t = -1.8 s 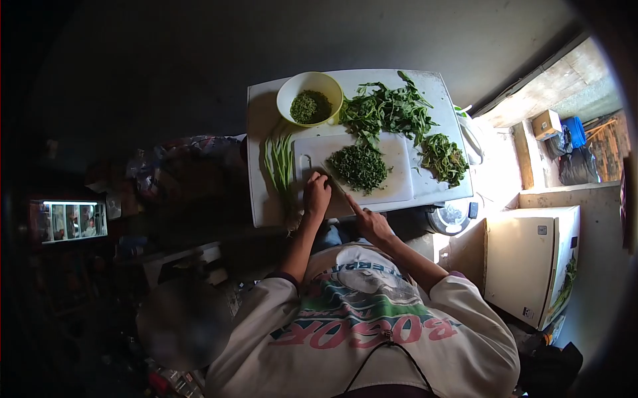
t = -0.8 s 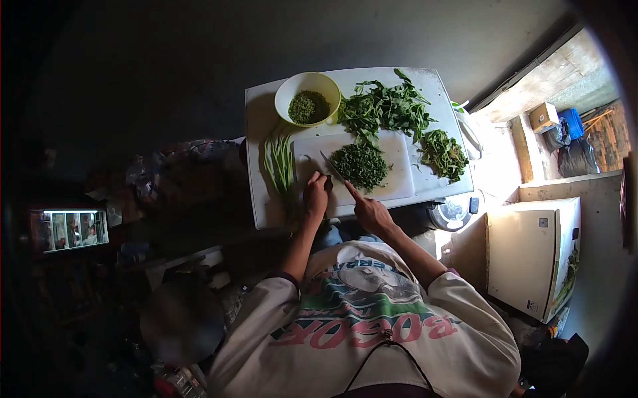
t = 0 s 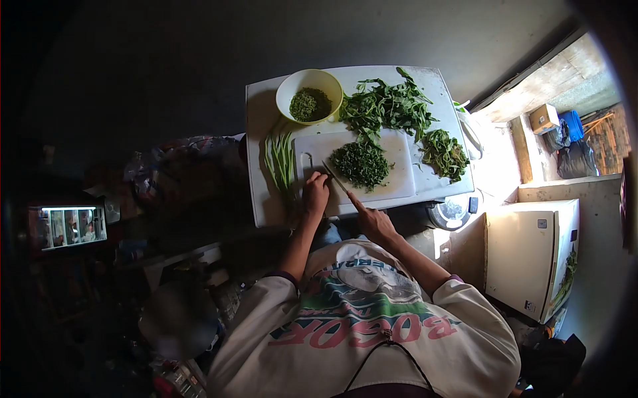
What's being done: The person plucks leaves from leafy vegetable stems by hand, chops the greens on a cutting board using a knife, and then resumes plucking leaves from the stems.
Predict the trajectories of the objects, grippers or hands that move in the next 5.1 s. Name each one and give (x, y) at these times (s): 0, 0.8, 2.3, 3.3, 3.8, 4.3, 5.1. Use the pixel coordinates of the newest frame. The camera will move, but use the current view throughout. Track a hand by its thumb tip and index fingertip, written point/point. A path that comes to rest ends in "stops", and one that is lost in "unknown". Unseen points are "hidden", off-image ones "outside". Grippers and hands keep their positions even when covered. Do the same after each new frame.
kitchen knife with pale handle: (344, 187) (336, 180) (338, 186) (331, 178) (327, 175) (329, 180) (330, 183)
right hand: (362, 219)/(353, 190) (355, 209)/(346, 183) (358, 216)/(347, 188) (348, 205)/(338, 178) (347, 205)/(338, 177) (348, 211)/(340, 185) (349, 209)/(338, 182)

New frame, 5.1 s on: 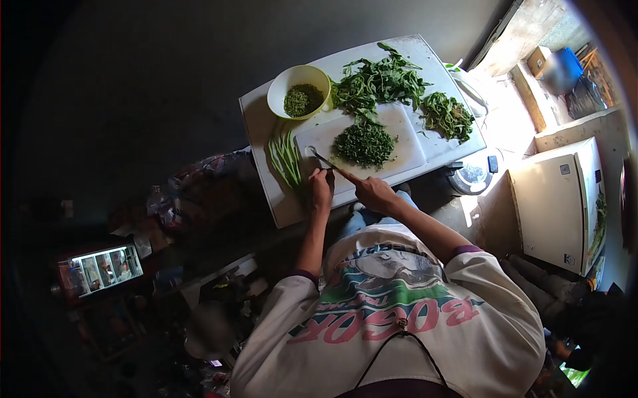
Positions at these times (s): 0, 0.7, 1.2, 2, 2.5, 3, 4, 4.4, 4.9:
kitchen knife with pale handle: (336, 169) (342, 174) (340, 170) (351, 164) (340, 163) (345, 171) (344, 163) (338, 167) (343, 173)
right hand: (360, 190)/(343, 166) (368, 199)/(350, 174) (362, 194)/(344, 168) (377, 192)/(360, 165) (365, 187)/(349, 164) (372, 197)/(356, 172) (370, 188)/(352, 163) (362, 188)/(346, 166) (369, 199)/(352, 173)

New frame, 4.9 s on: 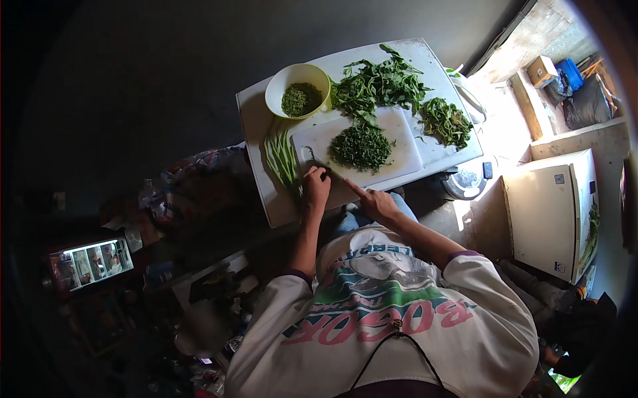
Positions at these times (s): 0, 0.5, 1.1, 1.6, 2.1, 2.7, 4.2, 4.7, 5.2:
kitchen knife with pale handle: (340, 176) (339, 175) (340, 171) (335, 163) (335, 174) (334, 171) (331, 164) (337, 175) (338, 173)
right hand: (365, 203)/(349, 176) (365, 204)/(347, 177) (367, 196)/(349, 171) (360, 188)/(343, 163) (361, 196)/(345, 174) (360, 196)/(345, 172) (354, 188)/(337, 164) (361, 202)/(347, 176) (363, 198)/(346, 173)

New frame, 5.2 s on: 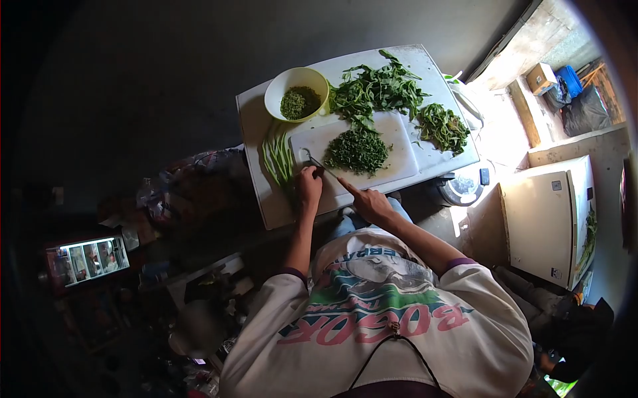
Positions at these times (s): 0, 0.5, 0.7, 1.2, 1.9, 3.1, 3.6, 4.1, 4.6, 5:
kitchen knife with pale handle: (334, 176) (331, 167) (334, 176) (333, 172) (337, 175) (333, 160) (331, 161) (332, 169) (337, 173) (332, 166)
right hand: (358, 201)/(342, 176) (355, 193)/(339, 167) (360, 202)/(344, 176) (360, 196)/(343, 171) (363, 200)/(345, 175) (357, 187)/(342, 162) (355, 188)/(340, 163) (357, 196)/(343, 170) (361, 200)/(346, 175) (355, 192)/(341, 166)

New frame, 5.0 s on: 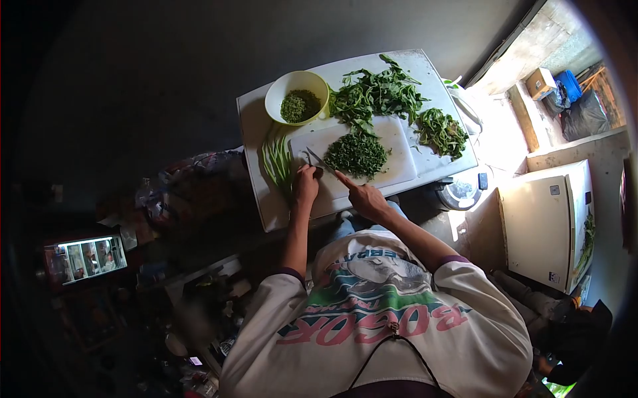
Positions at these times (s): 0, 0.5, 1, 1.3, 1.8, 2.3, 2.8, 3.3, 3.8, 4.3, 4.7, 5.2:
kitchen knife with pale handle: (331, 169) (331, 170) (333, 178) (332, 172) (328, 172) (330, 174) (336, 180) (334, 174) (332, 178) (342, 172) (333, 182) (355, 169)
left hand: (314, 177)/(316, 171) (317, 177)/(318, 172) (319, 178)/(317, 172) (316, 179)/(314, 173) (319, 179)/(317, 173) (320, 178)/(318, 173) (323, 182)/(321, 176) (321, 183)/(320, 180) (324, 185)/(321, 180) (323, 179)/(318, 175) (321, 175)/(316, 170) (337, 166)/(335, 163)
right hand: (353, 196)/(340, 169) (354, 196)/(341, 171) (358, 207)/(345, 180) (355, 197)/(340, 172) (350, 197)/(337, 171) (353, 201)/(340, 174) (358, 208)/(345, 180) (358, 202)/(344, 173) (354, 208)/(342, 180) (364, 201)/(350, 175) (355, 209)/(343, 183) (371, 190)/(370, 166)

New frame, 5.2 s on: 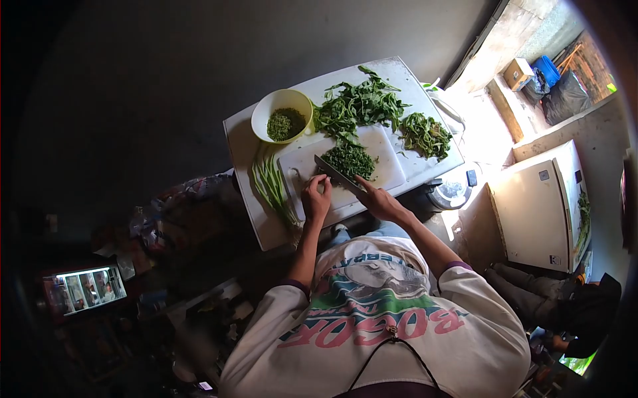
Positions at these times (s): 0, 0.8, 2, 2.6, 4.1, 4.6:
kitchen knife with pale handle: (345, 180) (353, 157) (361, 158) (361, 158) (361, 158) (354, 158)
leafy green sprig: hidden hidden (347, 97) (344, 85) (348, 142) (347, 171)
left hand: (327, 179)/(324, 177) (334, 165)/(330, 160) (344, 96)/(340, 94) (341, 84)/(339, 77) (349, 143)/(350, 145) (349, 164)/(347, 168)
right hand: (362, 199)/(358, 176) (371, 167)/(373, 153) (370, 110)/(368, 108) (377, 87)/(374, 86) (353, 138)/(351, 139) (378, 163)/(373, 155)

